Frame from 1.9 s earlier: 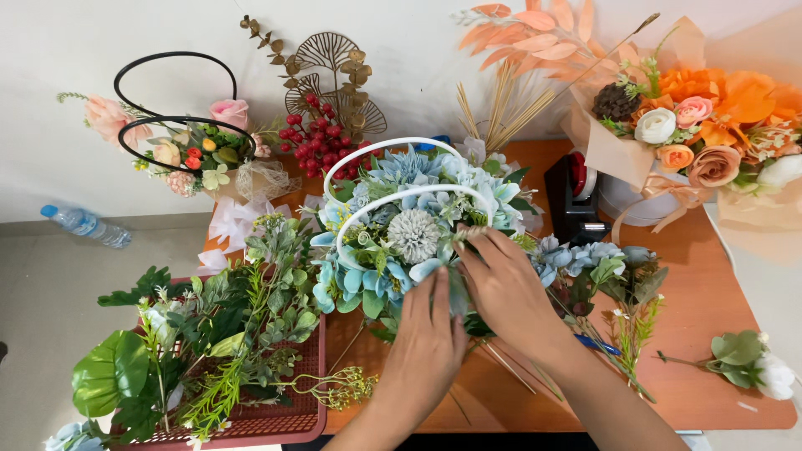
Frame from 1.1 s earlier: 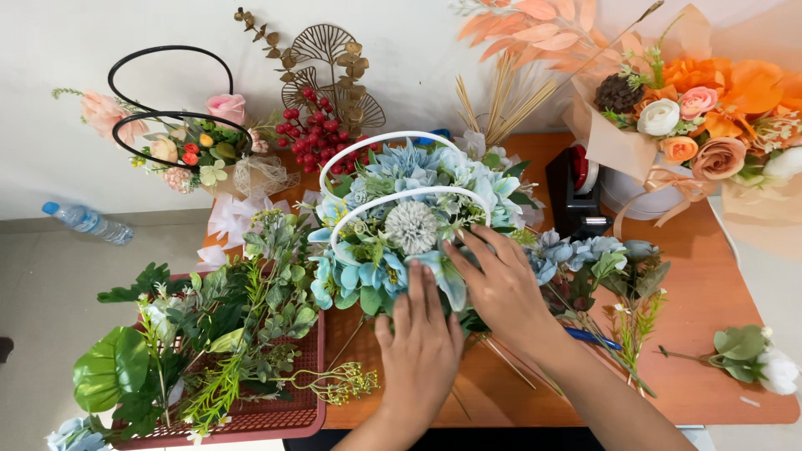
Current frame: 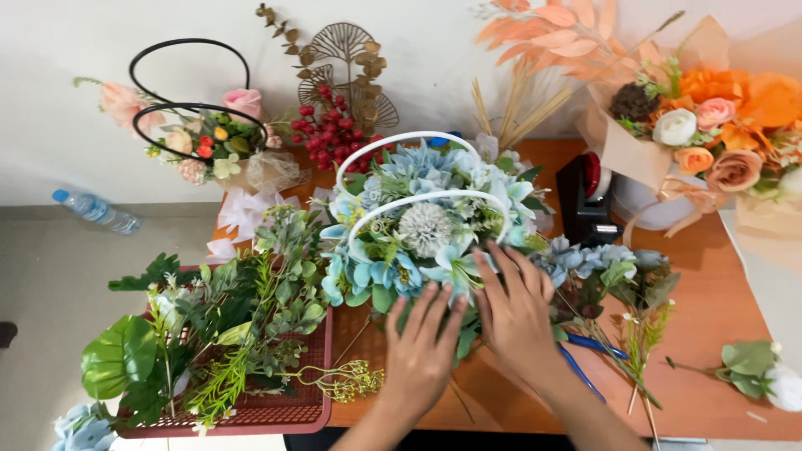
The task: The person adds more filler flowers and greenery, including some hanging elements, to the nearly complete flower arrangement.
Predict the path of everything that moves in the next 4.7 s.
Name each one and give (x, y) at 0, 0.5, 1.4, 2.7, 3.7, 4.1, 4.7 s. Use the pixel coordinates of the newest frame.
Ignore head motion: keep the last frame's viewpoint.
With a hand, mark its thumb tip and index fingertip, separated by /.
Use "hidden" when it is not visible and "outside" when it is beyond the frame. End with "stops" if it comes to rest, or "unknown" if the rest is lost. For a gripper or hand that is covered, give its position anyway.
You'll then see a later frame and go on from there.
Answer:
blue flower arrangement in a white-handled basket: (430, 232) (430, 232) (505, 214) (461, 221) (452, 228) stops
left hand: (447, 322)/(459, 298) (411, 240)/(336, 130) (479, 57)/(521, 69) (464, 122)/(453, 109) (402, 306)/(384, 284) (400, 299)/(409, 285) (395, 245)/(389, 203)
right hand: (479, 285)/(475, 251) (541, 298)/(547, 246) (596, 312)/(583, 281) (607, 307)/(589, 297) (512, 276)/(516, 277) (511, 274)/(516, 267) (460, 292)/(466, 255)

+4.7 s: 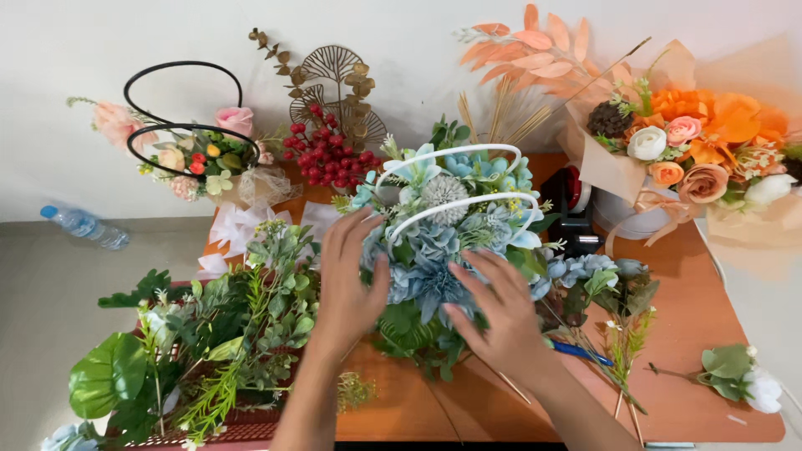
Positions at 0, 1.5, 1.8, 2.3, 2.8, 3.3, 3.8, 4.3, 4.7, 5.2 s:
left hand: (384, 259)/(378, 218) (358, 254)/(367, 254) (378, 256)/(377, 231) (355, 254)/(361, 239) (359, 245)/(363, 224) (406, 273)/(390, 249) (469, 249)/(467, 227) (458, 246)/(454, 245) (442, 223)/(433, 238) (445, 241)/(446, 233)
right hand: (447, 304)/(452, 267) (411, 261)/(403, 252) (405, 253)/(398, 240) (403, 248)/(399, 237) (400, 260)/(393, 250) (513, 268)/(508, 250) (495, 250)/(502, 223) (484, 259)/(483, 240) (467, 253)/(469, 257) (464, 236)/(472, 243)

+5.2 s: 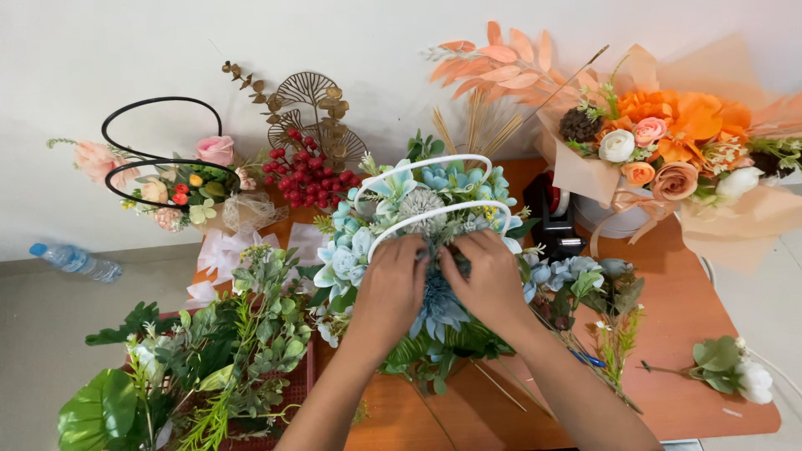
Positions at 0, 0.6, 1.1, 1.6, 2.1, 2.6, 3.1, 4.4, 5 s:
left hand: (423, 255)/(425, 247) (427, 252)/(428, 238) (419, 232)/(419, 218) (419, 243)/(431, 223) (441, 246)/(427, 239) (438, 238)/(421, 231) (431, 223)/(410, 227) (437, 219)/(409, 188) (420, 239)/(429, 208)
right hand: (443, 249)/(452, 255) (459, 249)/(458, 247) (456, 244)/(456, 238) (442, 231)/(446, 227) (450, 252)/(449, 251) (449, 256)/(448, 254) (450, 255)/(447, 251) (439, 255)/(437, 240) (446, 265)/(445, 250)

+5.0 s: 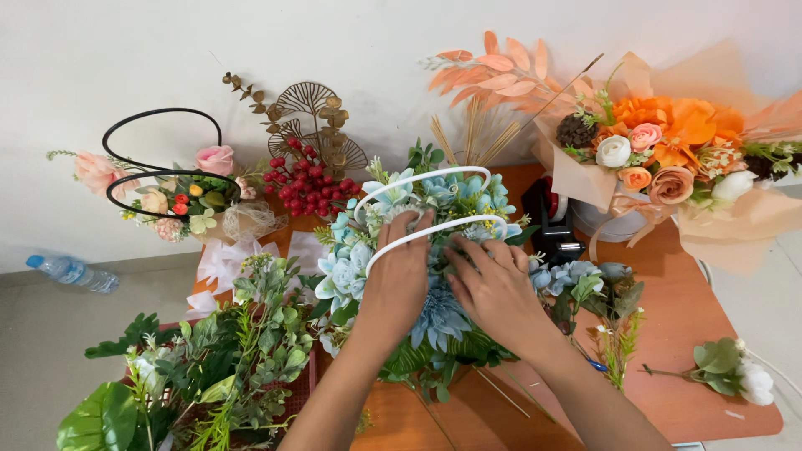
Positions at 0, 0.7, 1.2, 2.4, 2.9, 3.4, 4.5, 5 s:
left hand: (421, 246)/(430, 215) (404, 287)/(419, 242) (411, 267)/(419, 236) (398, 303)/(405, 277) (405, 286)/(393, 288) (400, 260)/(399, 262) (394, 263)/(396, 255) (395, 303)/(399, 273)
right hand: (448, 272)/(446, 256) (443, 239)/(436, 227) (452, 211)/(441, 203) (486, 295)/(483, 270) (443, 274)/(447, 270) (437, 257)/(433, 244) (447, 257)/(433, 252) (445, 318)/(432, 294)

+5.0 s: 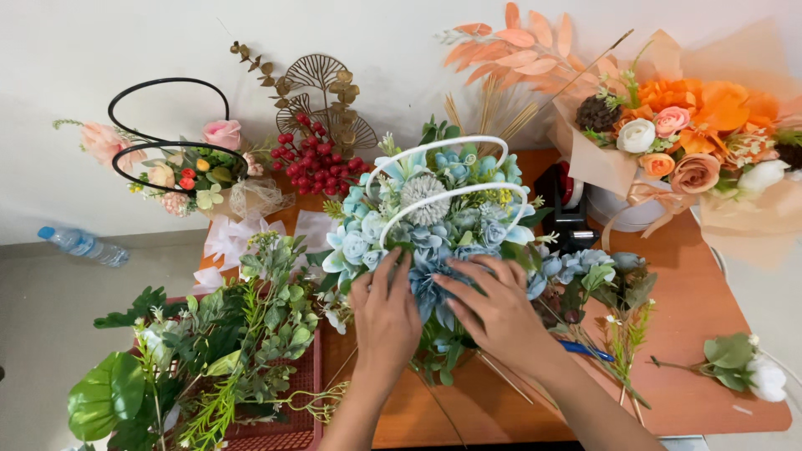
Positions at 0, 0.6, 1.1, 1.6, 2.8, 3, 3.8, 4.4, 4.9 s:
blue flower arrangement in a white-handled basket: (430, 243) (430, 243) (435, 242) (464, 212) (443, 263) stops
left hand: (401, 286)/(406, 255) (403, 275)/(343, 238) (384, 183)/(389, 168) (419, 137)/(431, 131) (416, 211)/(406, 211) (395, 177)/(400, 184) (402, 218)/(377, 173) (424, 353)/(390, 348) (431, 353)/(394, 339)
right hand: (451, 303)/(439, 278) (515, 277)/(542, 241) (517, 229)/(544, 188) (537, 124)/(537, 122) (518, 186)/(506, 186) (506, 196)/(516, 155) (531, 227)/(570, 173) (499, 337)/(523, 326) (515, 338)/(544, 321)

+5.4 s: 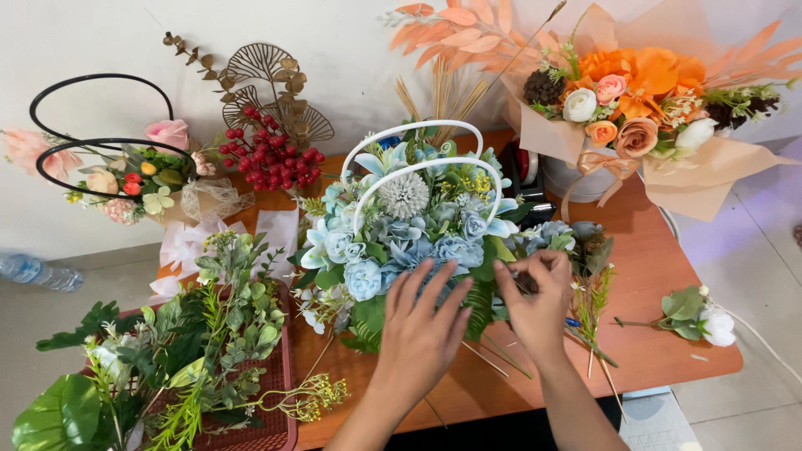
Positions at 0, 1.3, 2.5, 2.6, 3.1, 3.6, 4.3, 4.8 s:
left hand: (467, 307)/(466, 280) (414, 297)/(404, 281) (414, 322)/(412, 314) (410, 325)/(413, 316) (428, 309)/(413, 301) (424, 328)/(424, 318) (385, 313)/(363, 281) (394, 321)/(375, 311)
right hand: (499, 265)/(508, 269) (452, 296)/(448, 273) (437, 325)/(436, 318) (439, 331)/(432, 322) (440, 327)/(441, 317) (442, 328)/(433, 316) (428, 325)/(423, 299) (422, 334)/(414, 308)

